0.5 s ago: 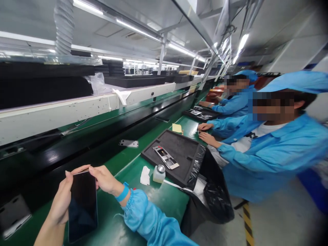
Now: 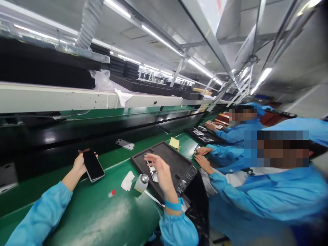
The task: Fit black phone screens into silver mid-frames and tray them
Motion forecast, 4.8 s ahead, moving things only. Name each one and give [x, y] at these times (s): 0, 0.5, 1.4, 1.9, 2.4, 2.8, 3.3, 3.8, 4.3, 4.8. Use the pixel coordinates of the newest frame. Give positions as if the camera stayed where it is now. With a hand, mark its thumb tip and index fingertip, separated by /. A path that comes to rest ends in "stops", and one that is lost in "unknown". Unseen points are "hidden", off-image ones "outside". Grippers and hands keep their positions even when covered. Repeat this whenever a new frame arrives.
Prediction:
assembled black-screen phone: [93, 165] [107, 156] [126, 144] stops
silver phone mid-frame: [125, 144] [125, 144] [129, 140] [121, 143] [90, 161] [103, 178] [117, 181] [127, 178] [121, 161] [121, 161]
black phone screen: [153, 170] [153, 170] [155, 167] [154, 166] [158, 159] [124, 153] [105, 158] [112, 161] [93, 143] [89, 147]
right hand: [154, 157]/[146, 156] [162, 170]/[163, 171] [152, 173]/[159, 163] [152, 172]/[157, 166] [159, 156]/[161, 157] [129, 155]/[127, 161] [122, 159]/[119, 150] [124, 151]/[124, 153] [116, 185]/[120, 192] [114, 190]/[116, 195]

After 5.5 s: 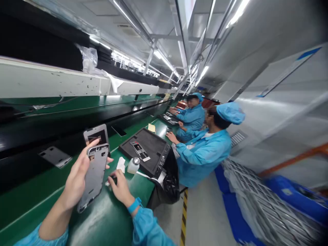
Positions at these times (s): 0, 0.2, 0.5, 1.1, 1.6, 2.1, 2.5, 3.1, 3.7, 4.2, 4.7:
silver phone mid-frame: [94, 178] [95, 185] [99, 195] [93, 192] [90, 172] [90, 169] [93, 171] [101, 172] [97, 174] [88, 169] [103, 192]
black phone screen: [97, 139] [111, 151] [119, 157] [130, 171] [124, 178] [117, 179] [119, 175] [113, 168] [102, 166] [92, 166] [103, 192]
left hand: [88, 152]/[97, 141] [87, 152]/[106, 145] [90, 162]/[114, 151] [72, 155]/[102, 143] [67, 150]/[84, 136] [75, 157]/[81, 139] [83, 164]/[83, 143] [96, 167]/[92, 147] [97, 165]/[91, 147] [91, 160]/[85, 143] [98, 157]/[116, 160]

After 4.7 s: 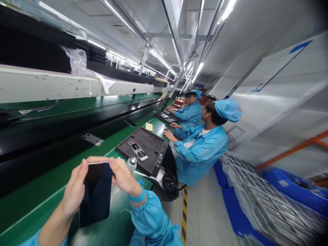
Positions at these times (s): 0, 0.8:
silver phone mid-frame: [96, 193] [74, 184]
black phone screen: [96, 193] [74, 183]
left hand: [89, 159]/[109, 161] [56, 150]/[74, 150]
right hand: [111, 157]/[94, 170] [98, 189]/[96, 206]

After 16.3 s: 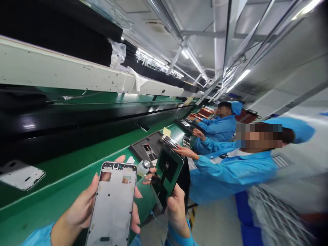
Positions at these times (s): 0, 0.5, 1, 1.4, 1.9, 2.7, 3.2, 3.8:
silver phone mid-frame: [113, 206] [108, 207] [109, 179] [102, 172] [104, 169] [114, 175] [103, 171] [113, 202]
black phone screen: [167, 175] [173, 193] [151, 196] [132, 185] [126, 176] [116, 169] [105, 170] [113, 202]
left hand: [102, 170]/[124, 154] [92, 169]/[117, 150] [97, 171]/[104, 137] [91, 167]/[96, 139] [98, 164]/[99, 141] [119, 168]/[114, 148] [99, 151]/[104, 143] [111, 167]/[125, 169]
right hand: [170, 200]/[156, 175] [178, 233]/[165, 185] [151, 222]/[143, 183] [138, 214]/[131, 179] [129, 208]/[125, 170] [115, 197]/[117, 162] [103, 192]/[104, 166] [120, 168]/[120, 186]

